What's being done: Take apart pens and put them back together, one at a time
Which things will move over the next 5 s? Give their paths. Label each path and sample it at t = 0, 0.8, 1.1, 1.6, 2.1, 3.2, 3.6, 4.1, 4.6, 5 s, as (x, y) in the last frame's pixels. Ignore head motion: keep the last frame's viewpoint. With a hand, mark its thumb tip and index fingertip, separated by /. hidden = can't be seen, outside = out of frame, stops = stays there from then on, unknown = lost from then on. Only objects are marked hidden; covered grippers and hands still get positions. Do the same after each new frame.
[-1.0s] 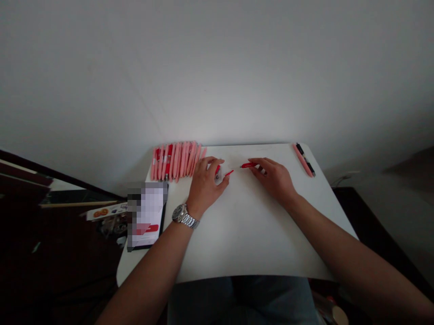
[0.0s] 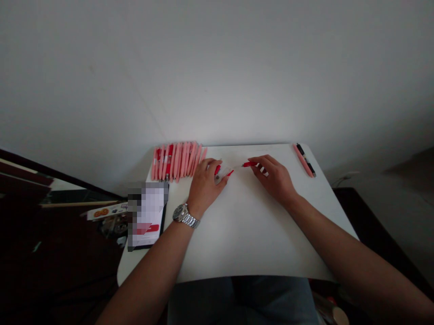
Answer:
left hand: (226, 176)/(224, 162) (220, 168)/(218, 159) (217, 165)/(216, 160) (213, 162)/(214, 164) (211, 162)/(212, 167) (220, 167)/(221, 167) (218, 168)/(219, 165) (220, 167)/(222, 164) (222, 164)/(222, 163) (224, 164)/(223, 164)
right hand: (254, 167)/(248, 162) (254, 169)/(252, 165) (252, 171)/(251, 167) (253, 167)/(257, 167) (254, 165)/(266, 175) (248, 170)/(248, 166) (249, 170)/(249, 167) stops

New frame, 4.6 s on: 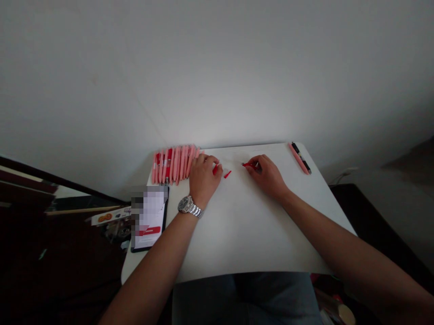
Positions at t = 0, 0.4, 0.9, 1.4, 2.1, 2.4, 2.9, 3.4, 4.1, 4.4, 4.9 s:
left hand: (219, 165)/(220, 164) (221, 165)/(221, 166) (221, 162)/(221, 164) (220, 164)/(220, 165) (220, 167)/(222, 165) (221, 168)/(222, 166) (226, 170)/(225, 169) (225, 171)/(225, 168) (225, 175)/(227, 170) (227, 177)/(227, 173) (226, 177)/(228, 175)
right hand: (247, 166)/(248, 165) (247, 166)/(248, 165) (248, 166)/(249, 165) (247, 167)/(248, 166) (245, 169)/(245, 168) (243, 171)/(244, 170) (241, 173)/(240, 171) (241, 174)/(239, 172) (243, 170)/(245, 167) stops

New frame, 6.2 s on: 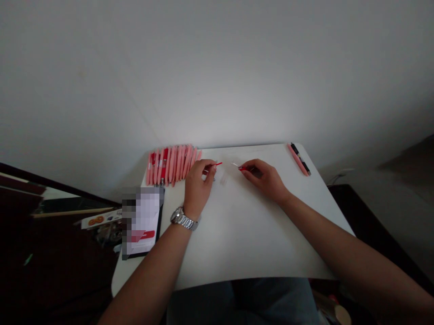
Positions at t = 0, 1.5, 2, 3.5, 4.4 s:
small red pen plunger: (218, 163) (230, 172) hidden hidden hidden
left hand: (215, 167)/(217, 165) (224, 172)/(226, 169) (223, 172)/(225, 169) (209, 171)/(210, 168) (211, 174)/(211, 174)

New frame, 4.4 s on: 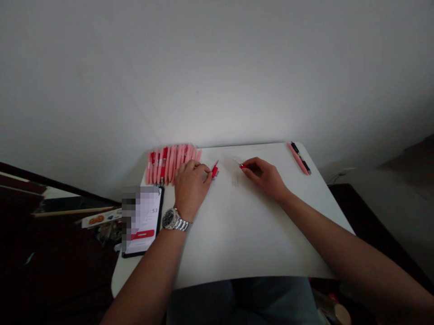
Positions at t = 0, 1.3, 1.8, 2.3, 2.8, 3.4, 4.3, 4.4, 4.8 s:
red ink refill: (214, 166) (212, 161) (208, 157) (202, 158) (210, 162) (219, 166) (226, 168) stops
red pen grip sleeve: (215, 172) (228, 176) (236, 179) stops
left hand: (211, 173)/(210, 173) (205, 168)/(206, 169) (205, 164)/(209, 161) (209, 161)/(207, 162) (212, 162)/(209, 163) (221, 168)/(217, 166) stops

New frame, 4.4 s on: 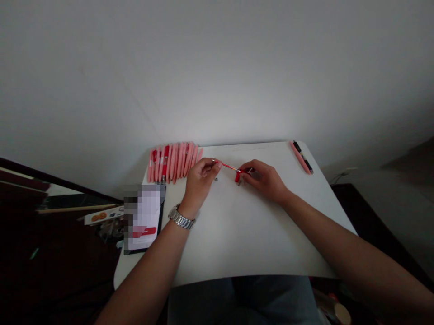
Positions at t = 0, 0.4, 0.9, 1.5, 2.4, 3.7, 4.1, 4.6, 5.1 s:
red pen upper barrel: (245, 172) (245, 172) (249, 166) (256, 161) (254, 160) (252, 163) (248, 168) (246, 171) (246, 172)
red ink refill: (227, 166) (227, 165) (233, 157) (243, 148) (242, 147) (239, 150) (233, 157) (229, 163) (227, 166)
clear pen barrel: hidden hidden hidden hidden hidden (215, 163) (208, 158) (200, 156) (199, 157)
left hand: (222, 165)/(221, 165) (222, 164)/(221, 165) (223, 167)/(222, 164) (239, 185)/(243, 172) (243, 185)/(247, 175) (227, 168)/(225, 157) (221, 163)/(216, 155) (203, 156)/(199, 152) (201, 155)/(196, 154)
right hand: (242, 175)/(240, 172) (242, 174)/(240, 172) (246, 168)/(246, 165) (252, 161)/(253, 159) (251, 161)/(252, 160) (249, 164)/(249, 162) (244, 169)/(244, 167) (243, 174)/(243, 171) (242, 175)/(241, 173)

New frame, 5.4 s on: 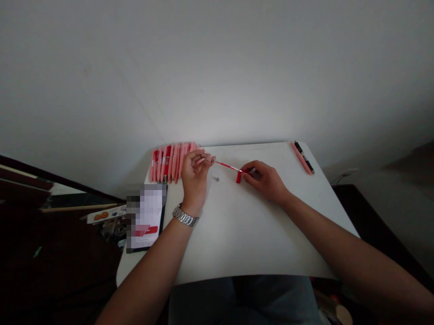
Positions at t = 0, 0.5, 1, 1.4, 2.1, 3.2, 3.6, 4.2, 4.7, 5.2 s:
clear pen barrel: (207, 159) (208, 158) (217, 162) (220, 163) stops
left hand: (210, 158)/(204, 153) (213, 160)/(206, 154) (222, 164)/(218, 159) (224, 165)/(224, 162) stops

